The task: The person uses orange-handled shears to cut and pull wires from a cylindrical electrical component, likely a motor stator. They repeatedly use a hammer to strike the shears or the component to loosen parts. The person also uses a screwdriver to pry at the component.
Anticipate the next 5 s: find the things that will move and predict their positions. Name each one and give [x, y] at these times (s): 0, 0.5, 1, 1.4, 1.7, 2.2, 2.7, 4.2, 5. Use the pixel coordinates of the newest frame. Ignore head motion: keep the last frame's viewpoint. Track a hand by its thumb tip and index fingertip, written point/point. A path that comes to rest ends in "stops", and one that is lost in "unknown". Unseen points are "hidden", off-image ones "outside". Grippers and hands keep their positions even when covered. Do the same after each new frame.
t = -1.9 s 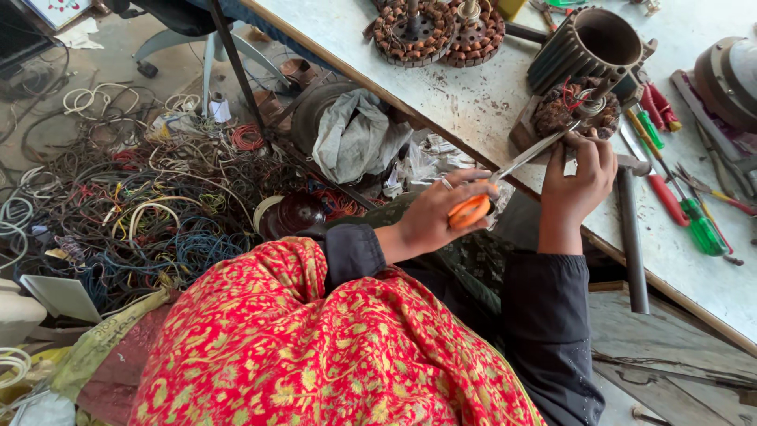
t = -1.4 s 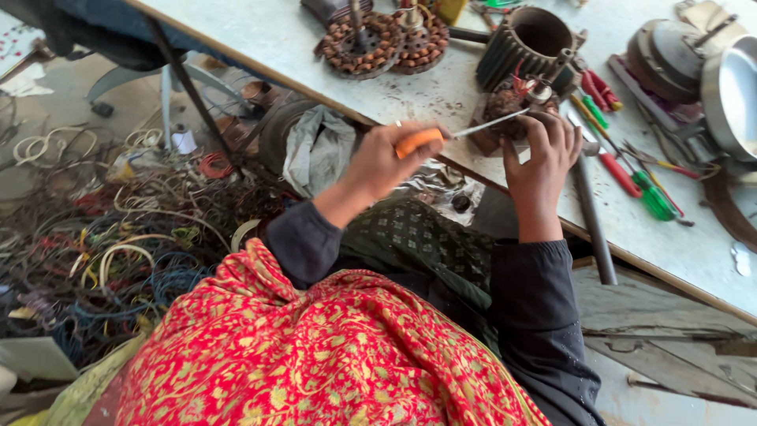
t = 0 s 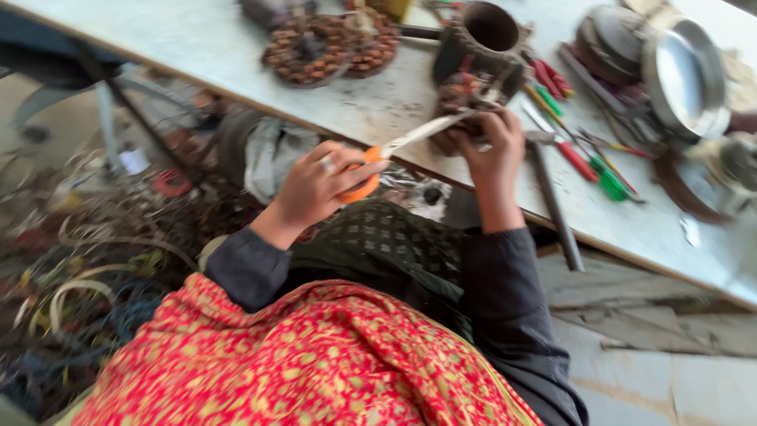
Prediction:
orange-handled shears: [388, 150] [385, 151] [393, 151] [376, 136] [386, 147] [378, 133] [375, 133] stops
metal claw hammer: [552, 199] [552, 199] [552, 199] [552, 199] [552, 199] [552, 199] [539, 178] [485, 126] [484, 134]
small copper-wound stator with shaft: [471, 101] [473, 101] [469, 107] [471, 104] [472, 105] [461, 115] stops
left hand: [358, 184]/[383, 165] [372, 170]/[370, 153] [384, 170]/[385, 157] [351, 132]/[356, 127] [372, 162]/[372, 148] [365, 122]/[367, 120] [358, 120]/[363, 119] [350, 115]/[354, 119] [354, 120]/[355, 121]
right hand: [454, 135]/[473, 123] [450, 132]/[466, 126] [451, 134]/[466, 129] [450, 134]/[465, 128] [451, 134]/[464, 126] [463, 153]/[503, 115] [541, 193]/[548, 189] [484, 158]/[489, 128] [481, 159]/[484, 129]

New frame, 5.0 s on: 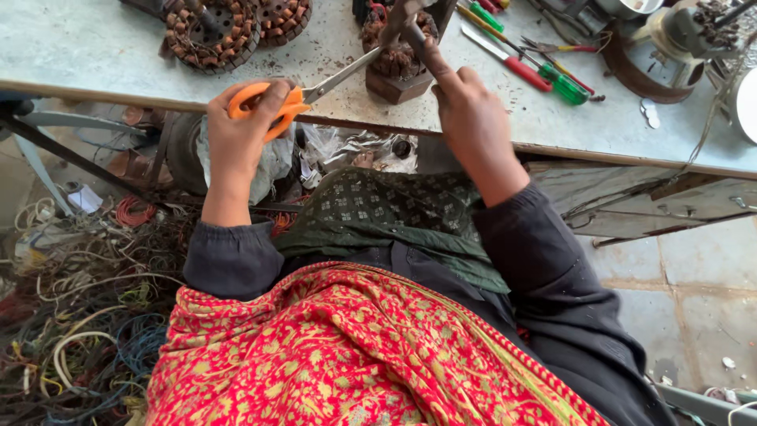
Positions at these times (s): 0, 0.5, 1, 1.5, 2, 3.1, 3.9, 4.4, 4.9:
metal claw hammer: [431, 59] [425, 61] [427, 61] [482, 36] [535, 39] [463, 58] [508, 71] [429, 80] [429, 78]
left hand: [282, 86]/[286, 87] [239, 81]/[234, 69] [244, 83]/[242, 63] [238, 82]/[238, 61] [239, 82]/[240, 65] [267, 97]/[262, 80] [266, 93]/[262, 80] [259, 94]/[263, 79] [257, 98]/[267, 80]
right hand: [438, 89]/[431, 53] [431, 94]/[425, 39] [439, 87]/[434, 38] [475, 65]/[481, 20] [506, 42]/[537, 2] [435, 104]/[443, 44] [454, 97]/[455, 72] [441, 104]/[442, 66] [434, 110]/[438, 59]

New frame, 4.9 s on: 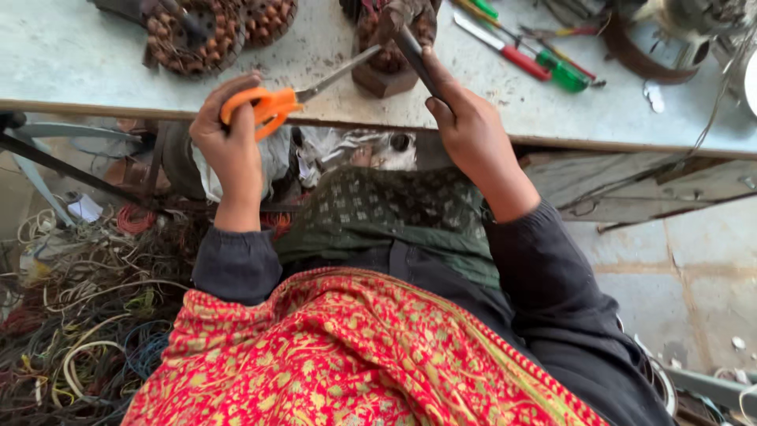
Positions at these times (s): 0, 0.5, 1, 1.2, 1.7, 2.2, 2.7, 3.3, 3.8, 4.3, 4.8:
orange-handled shears: [299, 97] [298, 99] [305, 101] [304, 99] [305, 102] [304, 104] [309, 79] [313, 91] [327, 125] [322, 114] [313, 104]
metal claw hammer: [421, 66] [425, 58] [489, 50] [423, 70] [419, 67] [426, 67] [494, 92] [504, 96] stops
small copper-wound stator with shaft: [390, 35] [390, 35] [390, 35] [390, 35] [390, 35] [390, 35] [390, 35] [407, 24] [398, 21] stops
left hand: [243, 97]/[251, 78] [239, 92]/[243, 67] [247, 94]/[256, 74] [247, 97]/[260, 77] [254, 102]/[249, 79] [271, 123]/[265, 112] [278, 88]/[253, 77] [245, 101]/[262, 93] [265, 142]/[294, 139] [294, 138]/[285, 126] [296, 140]/[290, 117]
right hand: [430, 98]/[431, 43] [436, 101]/[438, 50] [470, 90]/[487, 51] [431, 103]/[429, 72] [421, 96]/[417, 43] [426, 100]/[427, 53] [493, 106]/[489, 72] [402, 65]/[421, 21] [401, 68]/[414, 27] stops

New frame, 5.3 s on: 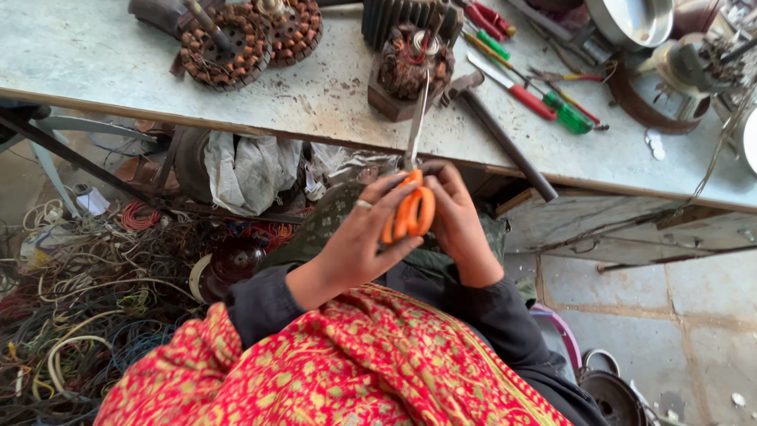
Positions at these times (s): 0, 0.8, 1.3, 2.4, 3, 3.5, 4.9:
orange-handled shears: [413, 163] [423, 164] [401, 166] [411, 181] [443, 161] stops
left hand: [418, 241]/[411, 185] [435, 56]/outside [433, 28]/[424, 23] [428, 10]/[430, 28] [431, 27]/[428, 43] [429, 26]/[429, 41] [437, 32]/[429, 46]
right hand: [432, 173]/[425, 163] [433, 199]/[408, 199] [395, 212]/[387, 204] [408, 219]/[398, 221] [479, 177]/[435, 210] [442, 192]/[434, 208] [454, 176]/[439, 213]

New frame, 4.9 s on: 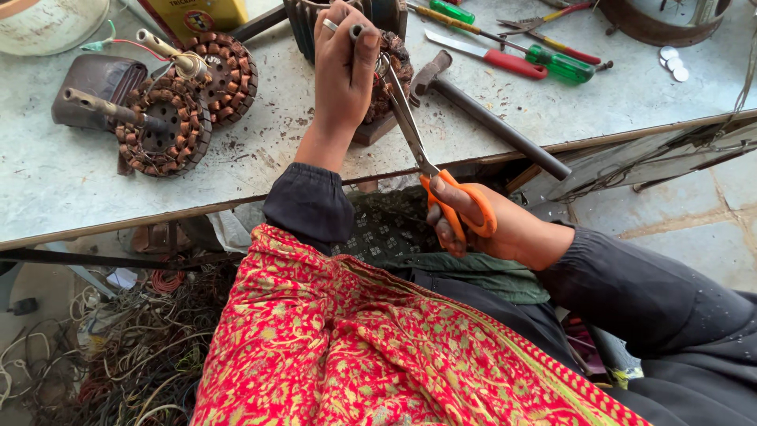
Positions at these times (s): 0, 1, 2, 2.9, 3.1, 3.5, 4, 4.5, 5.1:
orange-handled shears: [427, 164] [413, 169] [413, 169] [413, 165] [415, 165] [415, 172] [410, 173] [405, 162] [361, 181]
left hand: [374, 33]/[372, 45] [371, 33]/[370, 49] [379, 41]/[377, 48] [378, 32]/[374, 43] [376, 35]/[372, 45] [371, 34]/[371, 50] [366, 32]/[362, 47] [391, 158]/[348, 83] [350, 238]/[343, 204]
right hand: [441, 180]/[438, 220] [431, 205]/[410, 225] [426, 209]/[415, 219] [419, 193]/[414, 214] [413, 198]/[419, 210] [431, 195]/[420, 226] [424, 214]/[403, 223] [411, 199]/[397, 212] [421, 221]/[415, 188]

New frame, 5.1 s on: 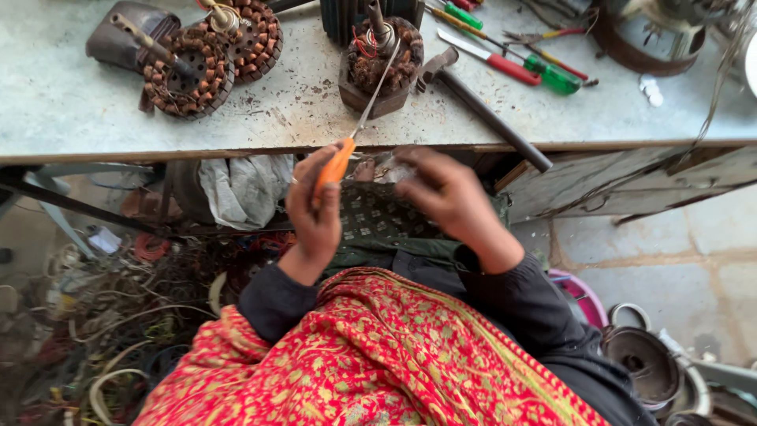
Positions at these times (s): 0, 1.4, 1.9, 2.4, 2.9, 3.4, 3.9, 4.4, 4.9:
orange-handled shears: [355, 133] [329, 119] [328, 115] [328, 119] [332, 121] [385, 133] [391, 141] [408, 140] [413, 149]
metal claw hammer: [481, 111] [451, 81] [473, 72] [484, 76] [486, 92] [493, 101] stops
small copper-wound stator with shaft: [386, 56] [386, 56] [386, 56] [386, 56] [386, 56] [386, 56] [386, 56] [389, 44] [414, 48]
left hand: [336, 183]/[335, 153] [306, 135]/[305, 126] [302, 132]/[302, 123] [297, 130]/[294, 124] [277, 129]/[294, 122] [404, 218]/[376, 151] [381, 55]/outside [420, 1]/outside outside/[399, 33]
right hand: [405, 189]/[404, 160] [468, 133]/[467, 84] [474, 123]/[482, 77] [489, 126]/[493, 83] [482, 113]/[479, 83] [395, 171]/[384, 158] [402, 179]/[396, 171] [425, 179]/[406, 174] [417, 190]/[407, 188]

